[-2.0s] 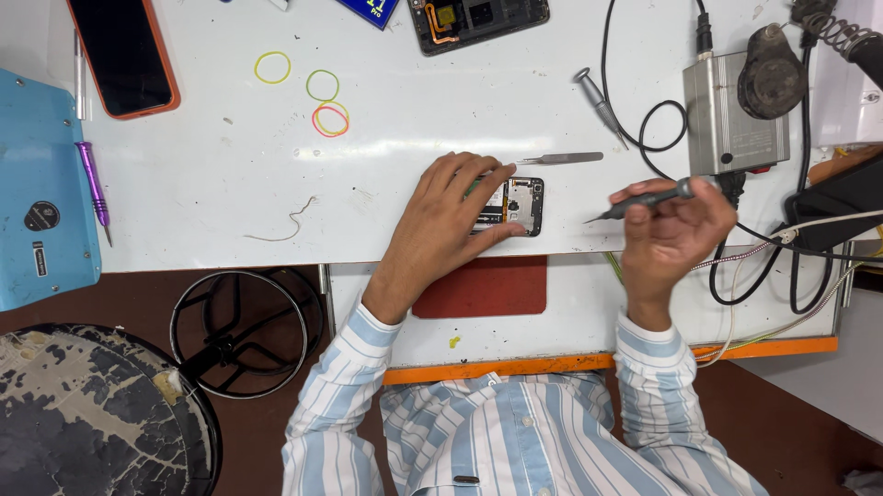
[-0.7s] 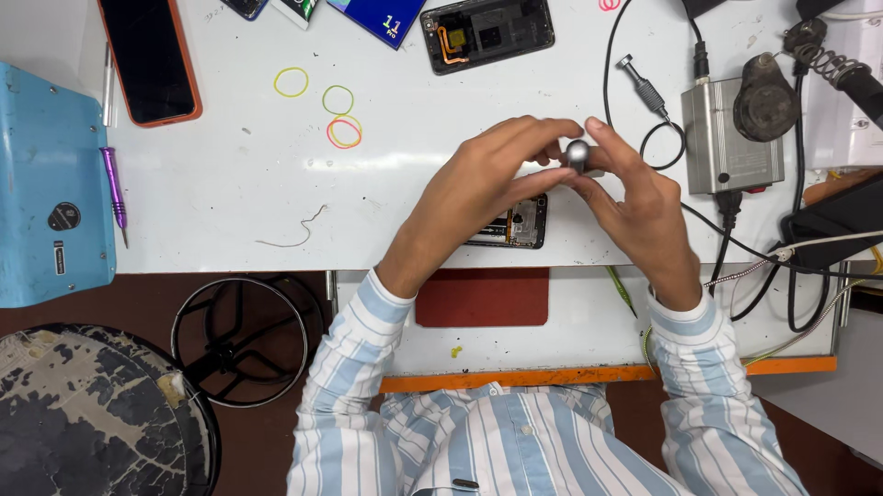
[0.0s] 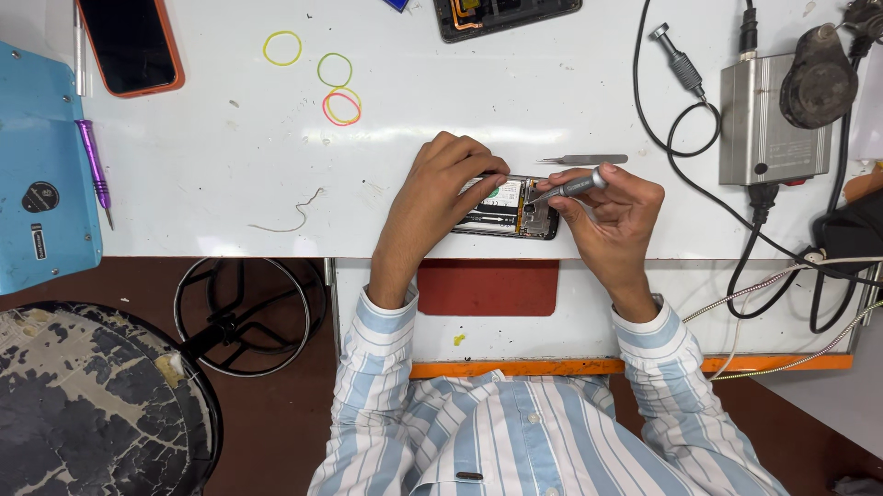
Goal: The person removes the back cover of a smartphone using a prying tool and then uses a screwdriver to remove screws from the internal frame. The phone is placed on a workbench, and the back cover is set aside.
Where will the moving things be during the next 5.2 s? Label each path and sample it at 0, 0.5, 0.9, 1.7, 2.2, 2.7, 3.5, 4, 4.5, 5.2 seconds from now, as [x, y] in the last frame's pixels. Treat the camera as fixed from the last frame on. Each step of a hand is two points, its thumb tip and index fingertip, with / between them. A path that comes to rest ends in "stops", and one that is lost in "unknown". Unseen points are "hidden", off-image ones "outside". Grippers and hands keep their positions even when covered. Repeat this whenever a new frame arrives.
silver precision screwdriver: [571, 187] [567, 195] [558, 193] [559, 191] [558, 194] [551, 203] [557, 202] [547, 215] [554, 207] [554, 215]
right hand: [556, 200]/[601, 169] [555, 206]/[593, 178] [544, 202]/[574, 182] [547, 199]/[568, 177] [555, 188]/[570, 175] [546, 205]/[561, 193] [538, 228]/[581, 192] [527, 229]/[556, 207] [537, 231]/[575, 199] [532, 228]/[568, 205]

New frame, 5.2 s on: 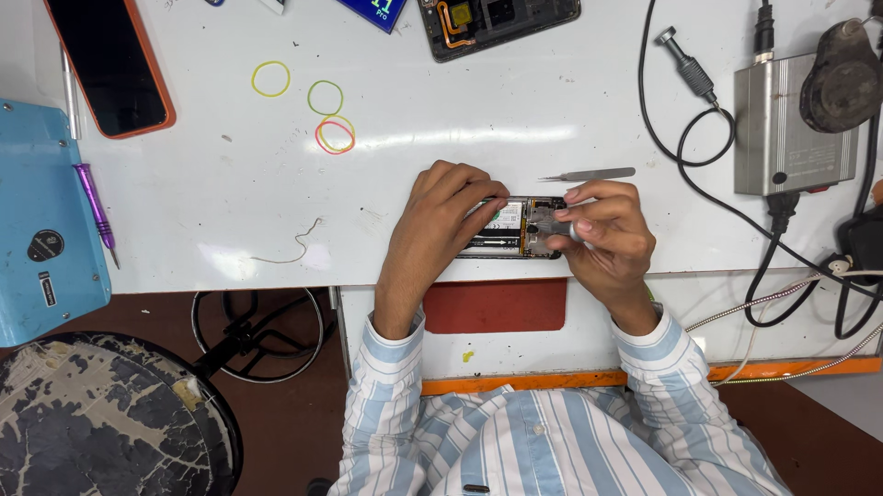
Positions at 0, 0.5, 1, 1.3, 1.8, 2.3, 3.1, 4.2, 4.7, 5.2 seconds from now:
silver precision screwdriver: [560, 227] [554, 231] [550, 235] [543, 248] [554, 235] [554, 227] [556, 220] [611, 200] [599, 196] [598, 197]
right hand: [539, 240]/[574, 219] [540, 240]/[565, 224] [541, 238]/[557, 230] [524, 258]/[552, 242] [539, 243]/[561, 228] [550, 228]/[558, 219] [557, 224]/[571, 206] [607, 203]/[642, 193] [595, 200]/[628, 187] [592, 201]/[626, 191]

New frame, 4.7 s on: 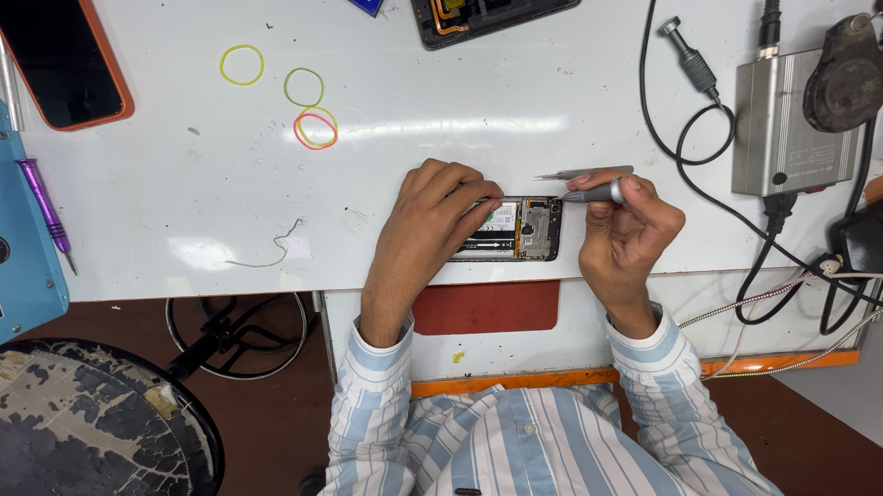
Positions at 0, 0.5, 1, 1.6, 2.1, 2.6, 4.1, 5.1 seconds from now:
right hand: [589, 198]/[624, 186] [586, 199]/[623, 190] [581, 209]/[624, 205] [585, 201]/[622, 197] [573, 205]/[614, 196] [574, 205]/[619, 192] [586, 188]/[612, 167] [574, 216]/[600, 197]

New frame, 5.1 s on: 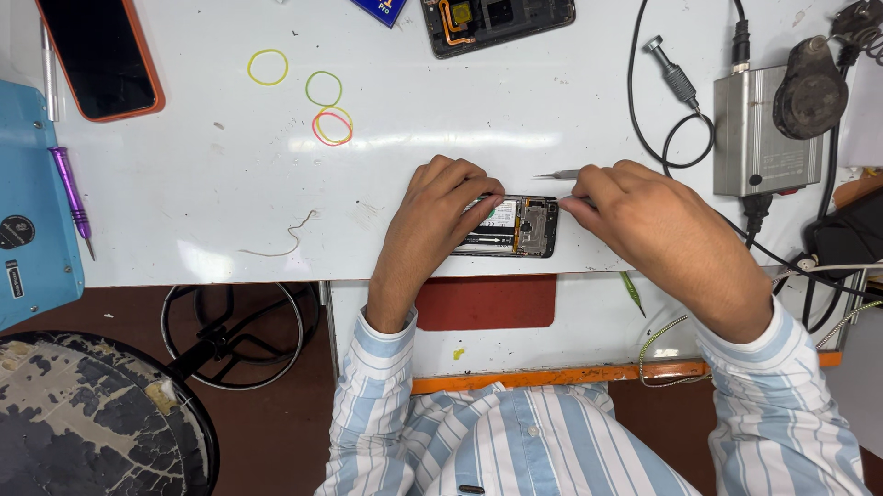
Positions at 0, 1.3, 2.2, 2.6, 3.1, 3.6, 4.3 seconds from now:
silver precision screwdriver: [579, 197] [585, 183] [594, 189] [598, 191] [623, 203] [602, 217] [584, 222]
right hand: [569, 217]/[593, 200] [567, 216]/[542, 176] [567, 222]/[536, 192] [573, 203]/[596, 176] [620, 198]/[673, 200] [592, 221]/[646, 215] [576, 226]/[609, 218]

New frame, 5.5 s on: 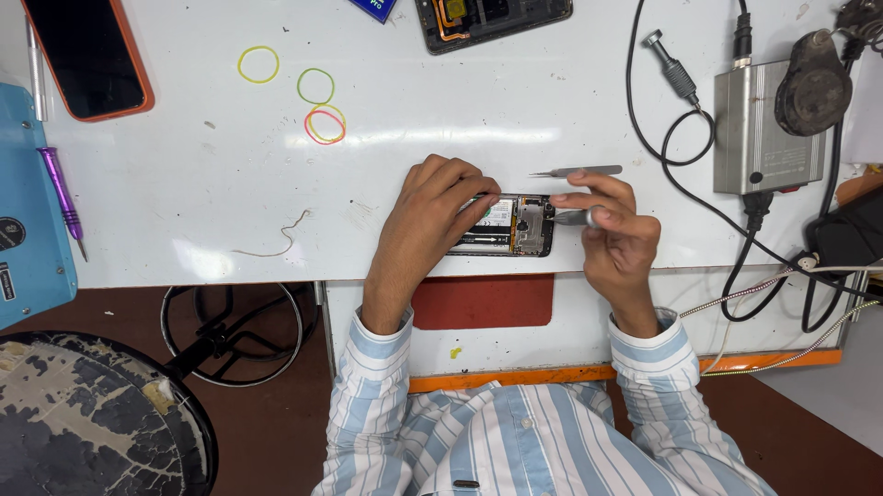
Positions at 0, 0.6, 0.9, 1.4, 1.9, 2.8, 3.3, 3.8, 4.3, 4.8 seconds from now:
left hand: [495, 206]/[494, 195] [495, 207]/[493, 195] [494, 207]/[492, 196] [548, 231]/[572, 192] [560, 238]/[568, 214] [472, 168]/[470, 164] [476, 180]/[474, 174] stops
right hand: [574, 222]/[603, 213] [566, 222]/[603, 219] [562, 238]/[588, 230] [574, 218]/[597, 219] [556, 228]/[590, 223] [566, 225]/[602, 213] [563, 235]/[600, 218] [571, 221]/[599, 215] [576, 215]/[593, 210] [568, 219]/[587, 213]

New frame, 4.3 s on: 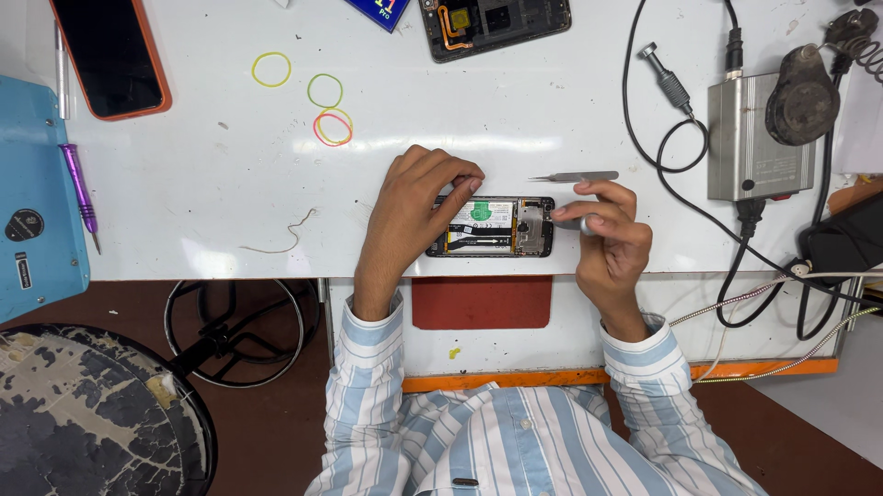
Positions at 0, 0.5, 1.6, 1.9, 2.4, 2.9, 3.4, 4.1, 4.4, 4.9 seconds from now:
silver precision screwdriver: [571, 223] [564, 219] [573, 217] [576, 212] [569, 217] [568, 212] [571, 213] [587, 218] [578, 226] [601, 229]
left hand: [479, 185]/[477, 180] [475, 181]/[472, 178] [477, 182]/[474, 178] [477, 181]/[474, 177] [475, 182]/[472, 176] [475, 176]/[471, 173] [473, 180]/[471, 176] [483, 198]/[474, 185] [479, 201]/[473, 188] [539, 263]/[527, 233]
right hand: [574, 220]/[591, 215] [566, 224]/[584, 218] [565, 225]/[590, 211] [570, 223]/[593, 210] [565, 231]/[586, 216] [559, 230]/[583, 209] [561, 221]/[592, 203] [587, 225]/[615, 206] [576, 235]/[601, 216] [604, 236]/[641, 218]

